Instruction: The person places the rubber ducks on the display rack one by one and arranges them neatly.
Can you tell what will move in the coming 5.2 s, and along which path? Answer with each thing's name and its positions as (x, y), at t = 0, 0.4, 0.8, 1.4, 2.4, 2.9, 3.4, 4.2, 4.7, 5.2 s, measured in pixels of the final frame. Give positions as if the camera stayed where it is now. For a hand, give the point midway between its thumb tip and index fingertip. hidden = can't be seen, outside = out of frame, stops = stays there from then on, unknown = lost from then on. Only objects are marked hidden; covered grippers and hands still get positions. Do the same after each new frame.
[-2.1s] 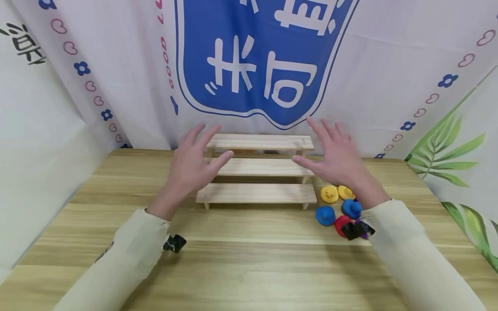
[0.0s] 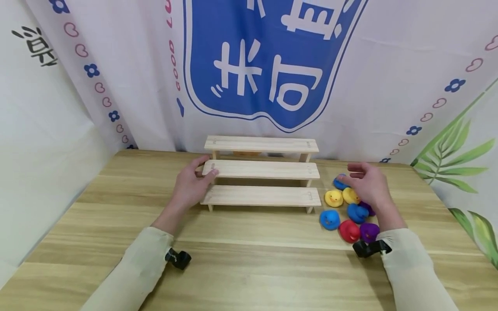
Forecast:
blue rubber duck: (340, 182) (341, 182) (341, 182) (340, 183) (336, 170) (337, 163) (335, 160) (329, 161) (321, 161) (304, 160)
right hand: (336, 170) (334, 175) (333, 176) (333, 178) (328, 167) (329, 158) (327, 155) (324, 156) (317, 157) (299, 158)

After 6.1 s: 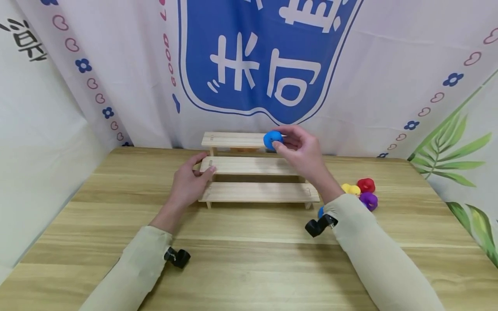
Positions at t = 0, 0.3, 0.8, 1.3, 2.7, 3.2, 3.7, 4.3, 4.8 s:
blue rubber duck: (272, 140) (263, 138) (248, 137) (240, 138) (226, 136) stops
right hand: (267, 136) (256, 135) (239, 133) (230, 133) (218, 129) (222, 128) (237, 131) (275, 135) (311, 135)

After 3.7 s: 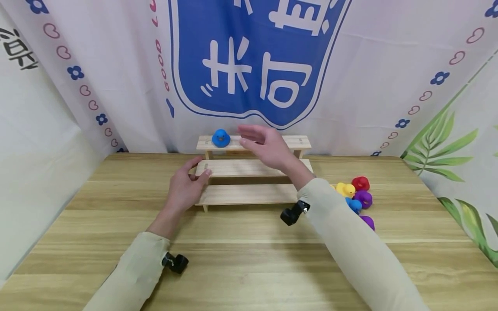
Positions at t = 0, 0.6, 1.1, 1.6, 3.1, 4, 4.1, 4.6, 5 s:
right hand: (231, 134) (269, 137) (305, 136) (333, 138) (353, 171) (352, 178) stops

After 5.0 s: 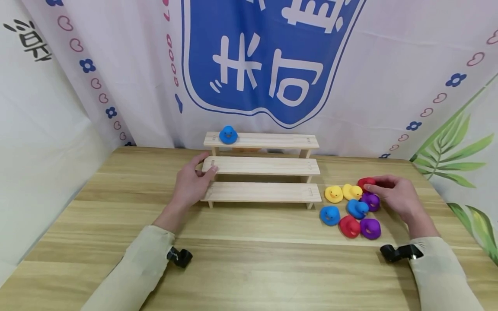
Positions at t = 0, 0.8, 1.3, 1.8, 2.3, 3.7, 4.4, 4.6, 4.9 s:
red rubber duck: (366, 184) (366, 172) (361, 167) (355, 163) (347, 159) (301, 140) (278, 137) (275, 138) (271, 138)
right hand: (361, 181) (359, 167) (356, 163) (351, 159) (343, 155) (294, 137) (270, 134) (266, 135) (262, 135)

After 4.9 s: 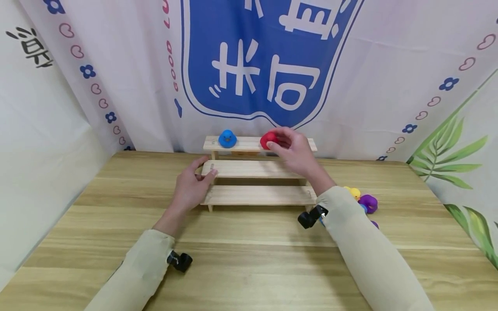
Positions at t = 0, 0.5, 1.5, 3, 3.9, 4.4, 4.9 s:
right hand: (261, 138) (259, 137) (259, 135) (296, 143) (327, 160) (329, 172) (326, 185)

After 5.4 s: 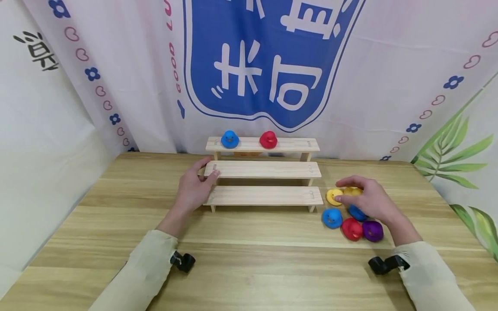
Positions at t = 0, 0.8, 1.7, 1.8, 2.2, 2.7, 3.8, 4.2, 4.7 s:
yellow rubber duck: (335, 197) (335, 195) (338, 186) (339, 184) (342, 178) (343, 173) (326, 153) (315, 145) (309, 143)
right hand: (327, 190) (325, 193) (330, 185) (331, 182) (334, 175) (335, 169) (319, 148) (308, 141) (301, 139)

